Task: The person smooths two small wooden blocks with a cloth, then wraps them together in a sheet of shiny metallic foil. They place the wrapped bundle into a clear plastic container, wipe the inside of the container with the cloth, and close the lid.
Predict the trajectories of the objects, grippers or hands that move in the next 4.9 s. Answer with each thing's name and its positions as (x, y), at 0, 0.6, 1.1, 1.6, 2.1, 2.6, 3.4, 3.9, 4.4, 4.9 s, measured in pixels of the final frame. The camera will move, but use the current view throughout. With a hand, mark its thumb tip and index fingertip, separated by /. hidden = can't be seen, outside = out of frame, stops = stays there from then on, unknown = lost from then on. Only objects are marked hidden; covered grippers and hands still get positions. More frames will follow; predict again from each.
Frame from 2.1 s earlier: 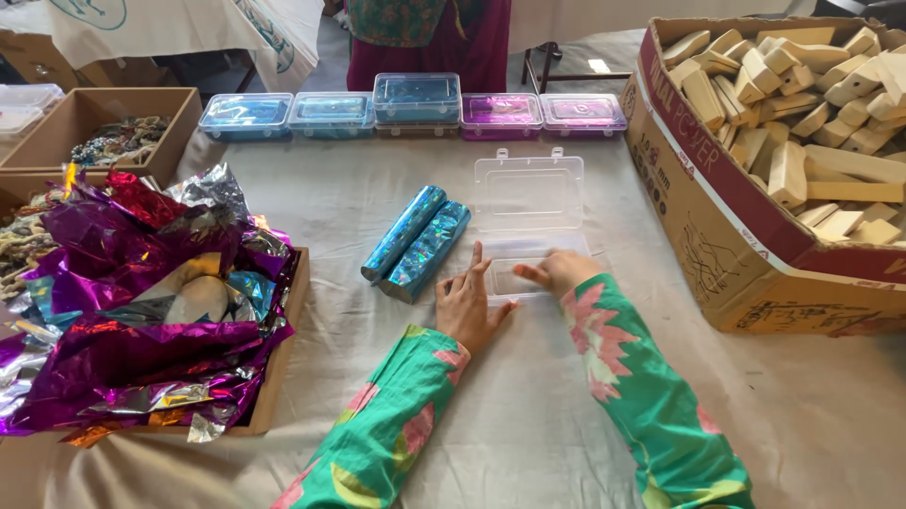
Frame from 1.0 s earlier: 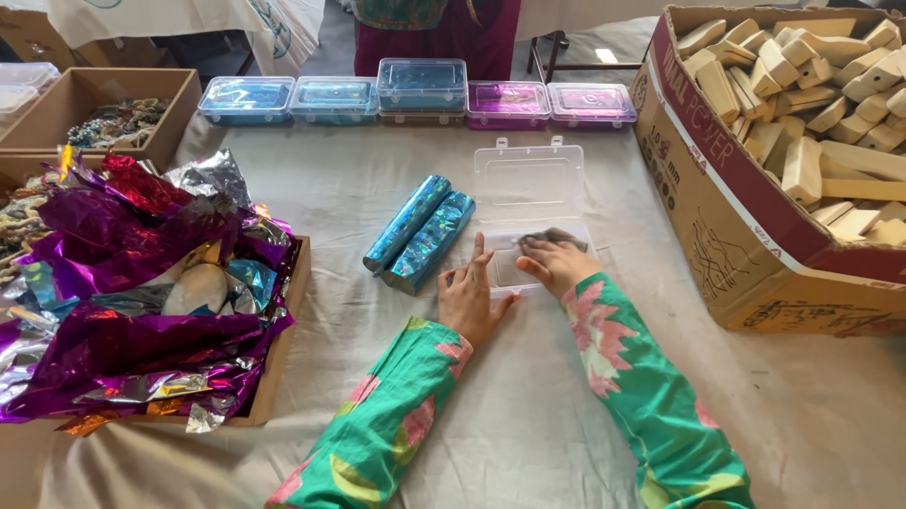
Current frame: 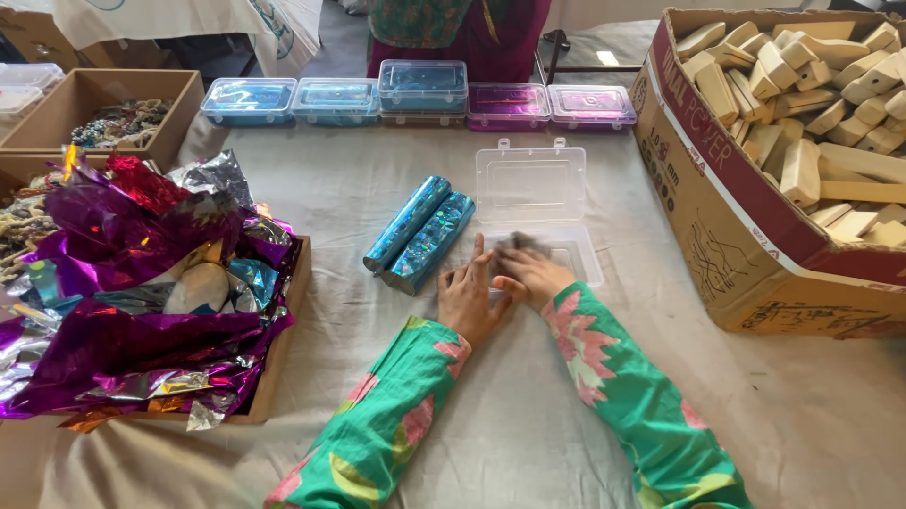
clear plastic container with hinged lid: (538, 246) (537, 244) (553, 253) (574, 265) (584, 262) (577, 265) (578, 252) stops
small beige cloth: (521, 245) (502, 280) (579, 271) (668, 261) stops
blue foil-wrapped bundle: (430, 243) (430, 243) (430, 243) (430, 243) (457, 225) (456, 228) (506, 209) (536, 209) (555, 244) (545, 269)
left hand: (506, 298)/(488, 251) (511, 302)/(489, 252) (516, 301)/(489, 251) (464, 248)/(450, 234) (464, 249)/(446, 223) (458, 245)/(436, 206) (503, 204)/(472, 182) (522, 209)/(498, 179) (523, 233)/(519, 228) (520, 264)/(505, 261)
right hand: (497, 281)/(499, 261) (502, 265)/(508, 278) (591, 242)/(611, 224) (556, 308)/(542, 293) (551, 296)/(533, 296) (547, 302)/(529, 300) (543, 232)/(536, 203) (560, 212)/(539, 214) (568, 243)/(562, 237) (558, 269)/(553, 258)

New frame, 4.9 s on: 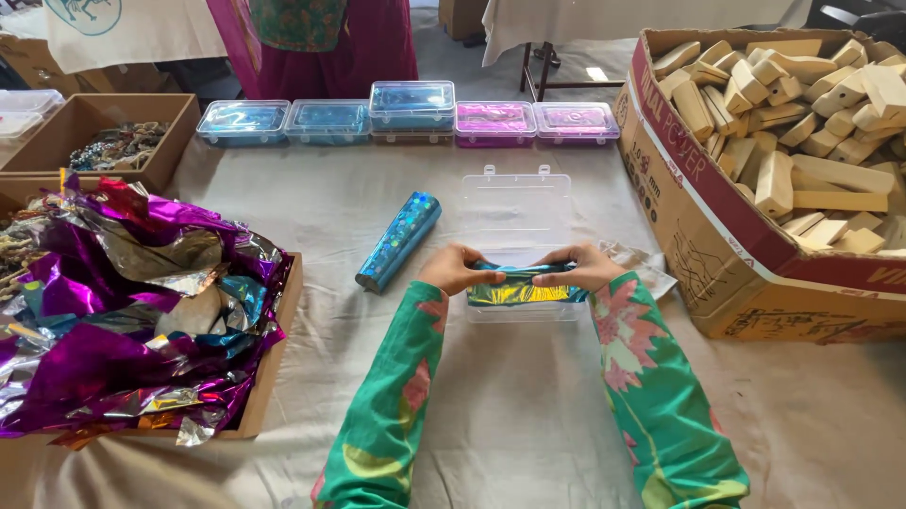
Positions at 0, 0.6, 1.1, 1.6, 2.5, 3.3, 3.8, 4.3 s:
left hand: (501, 279)/(487, 276) (527, 310)/(522, 279) (519, 308)/(511, 265) (517, 310)/(509, 272) (518, 310)/(514, 280) (486, 293)/(498, 264) (458, 272)/(452, 226) (409, 250)/(377, 213)
right hand: (538, 283)/(534, 272) (536, 289)/(536, 278) (538, 294)/(529, 264) (545, 306)/(542, 272) (576, 289)/(561, 271) (542, 317)/(528, 281) stops

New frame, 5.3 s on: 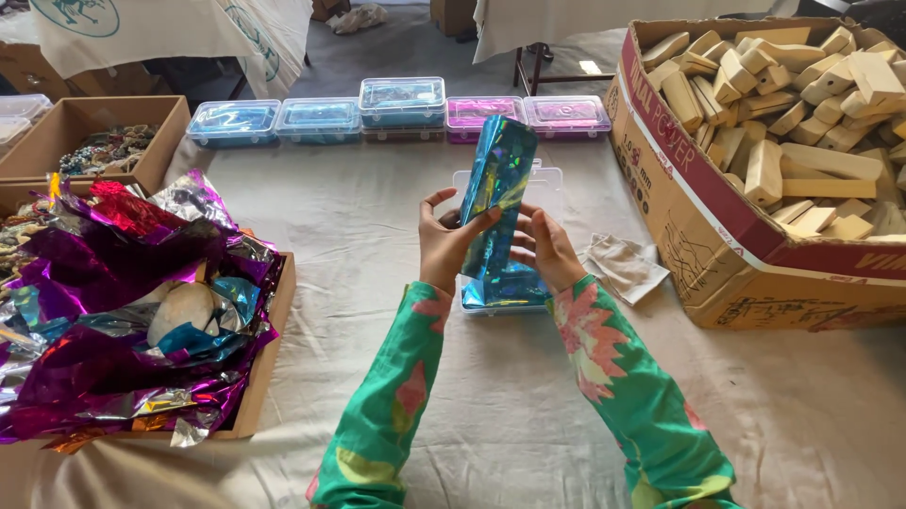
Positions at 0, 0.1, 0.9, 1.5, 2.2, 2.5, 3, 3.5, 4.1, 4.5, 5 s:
blue foil-wrapped bundle: (497, 197) (498, 199) (494, 208) (514, 251) (515, 262) (511, 261) (516, 264) (511, 263) (515, 263) stops
left hand: (496, 215)/(453, 191) (497, 215)/(453, 191) (502, 222)/(474, 194) (502, 257)/(492, 238) (500, 258)/(490, 253) (496, 252)/(484, 241) (496, 261)/(494, 256) (495, 259)/(489, 252) stops
right hand: (526, 218)/(509, 208) (526, 218)/(510, 207) (525, 221)/(525, 214) (536, 241)/(530, 231) (534, 256)/(532, 242) (532, 252)/(534, 235) (532, 253)/(535, 233) (536, 260)/(528, 251) (546, 253)/(541, 234) (556, 254)/(558, 229) (563, 239)/(579, 215)

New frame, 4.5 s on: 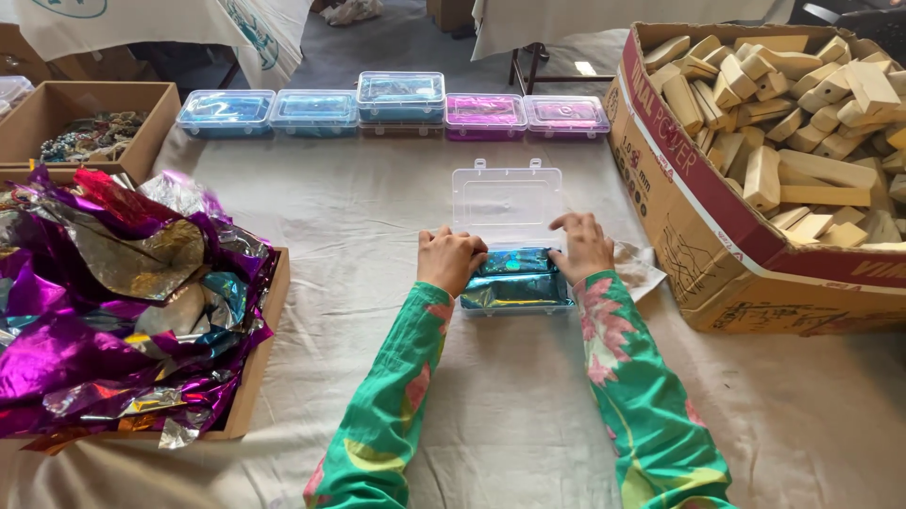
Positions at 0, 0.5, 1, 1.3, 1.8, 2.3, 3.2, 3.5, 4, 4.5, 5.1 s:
clear plastic container with hinged lid: (511, 264) (511, 264) (511, 264) (511, 264) (511, 264) (511, 264) (511, 264) (515, 265) (521, 274) (516, 285) (507, 281)
blue foil-wrapped bundle: (515, 262) (516, 262) (506, 263) (498, 262) (494, 259) (493, 265) (490, 264) (522, 259) (505, 262) stops
left hand: (486, 256)/(483, 253) (487, 257)/(480, 254) (491, 275)/(485, 268) (486, 287)/(480, 280) (489, 289)/(476, 285) (488, 263)/(470, 268) (471, 254)/(465, 256) (477, 256)/(468, 256) (461, 251)/(453, 253) (484, 299)/(446, 215) (446, 263)/(442, 240)
right hand: (552, 255)/(554, 229) (559, 240)/(576, 216) (519, 283)/(510, 275) (511, 277)/(510, 276) (502, 274)/(515, 274) (512, 272)/(498, 246) (505, 259)/(499, 247) (558, 238)/(559, 211) (565, 244)/(568, 229) (567, 279)/(562, 242) (558, 293)/(554, 264)

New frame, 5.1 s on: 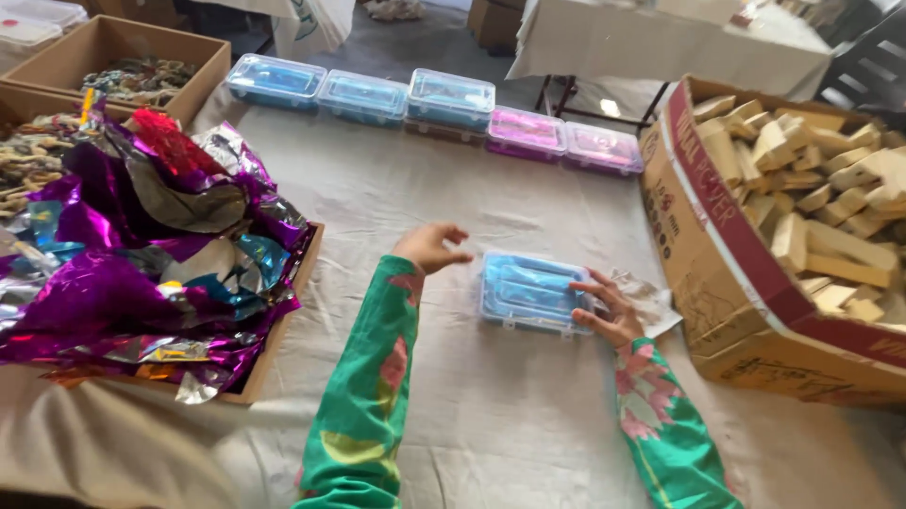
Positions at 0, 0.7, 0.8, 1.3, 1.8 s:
left hand: (468, 267)/(465, 244) (508, 316)/(527, 281) (503, 314)/(526, 281) (503, 311)/(523, 284) (511, 329)/(524, 285)
right hand: (575, 313)/(573, 284) (542, 323)/(553, 282) (541, 327)/(550, 283) (541, 323)/(542, 285) (578, 302)/(597, 266)

